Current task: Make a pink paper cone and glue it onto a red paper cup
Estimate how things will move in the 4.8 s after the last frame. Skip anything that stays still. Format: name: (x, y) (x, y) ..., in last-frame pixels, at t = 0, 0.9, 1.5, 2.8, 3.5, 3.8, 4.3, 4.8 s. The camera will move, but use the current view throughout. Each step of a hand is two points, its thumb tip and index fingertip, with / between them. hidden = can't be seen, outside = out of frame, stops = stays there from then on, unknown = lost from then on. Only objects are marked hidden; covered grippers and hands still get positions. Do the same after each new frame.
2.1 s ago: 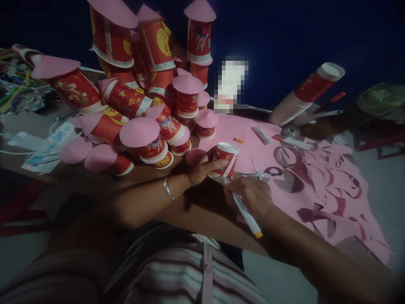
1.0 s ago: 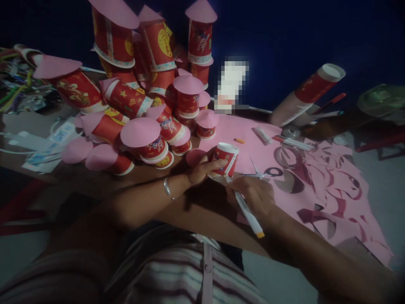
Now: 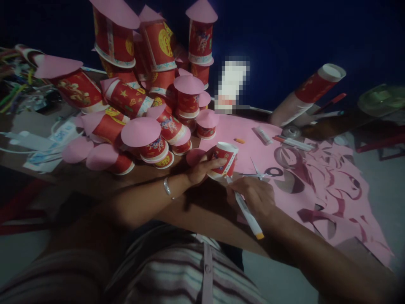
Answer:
white marker with orange end: (246, 211) (245, 211) (244, 214) (245, 211) (245, 216) (241, 214) (240, 214) (241, 218)
right hand: (231, 185)/(231, 192) (232, 185)/(230, 192) (229, 188)/(229, 194) (232, 186)/(230, 193) (230, 190)/(229, 196) (227, 190)/(228, 196) (226, 190)/(226, 195) (225, 194)/(225, 198)

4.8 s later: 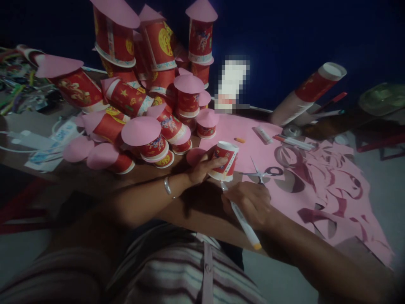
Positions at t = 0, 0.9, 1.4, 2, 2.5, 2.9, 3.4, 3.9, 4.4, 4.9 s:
white marker with orange end: (241, 217) (239, 210) (246, 211) (244, 209) (244, 210) (247, 212) (241, 212) (240, 214) (244, 212) (243, 210)
right hand: (225, 193)/(225, 197) (223, 190)/(224, 191) (228, 187)/(228, 190) (227, 186)/(228, 191) (228, 186)/(228, 191) (230, 186)/(231, 192) (227, 189)/(226, 193) (225, 191)/(225, 194) (229, 187)/(228, 193) (229, 186)/(228, 192)

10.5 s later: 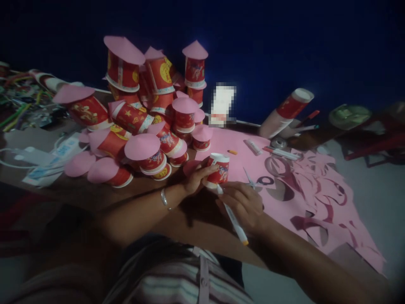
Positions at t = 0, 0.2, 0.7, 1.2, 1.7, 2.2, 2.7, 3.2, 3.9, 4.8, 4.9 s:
white marker with orange end: (232, 216) (231, 213) (233, 213) (236, 203) (236, 209) (236, 213) (238, 214) (238, 213) (237, 214) (240, 215) (240, 217)
right hand: (219, 199)/(219, 198) (218, 197)/(218, 197) (218, 204)/(216, 198) (224, 197)/(220, 186) (222, 206)/(218, 189) (222, 197)/(222, 199) (222, 192)/(222, 195) (223, 192)/(222, 194) (221, 194)/(222, 198) (225, 193)/(225, 198) (224, 194)/(224, 200)

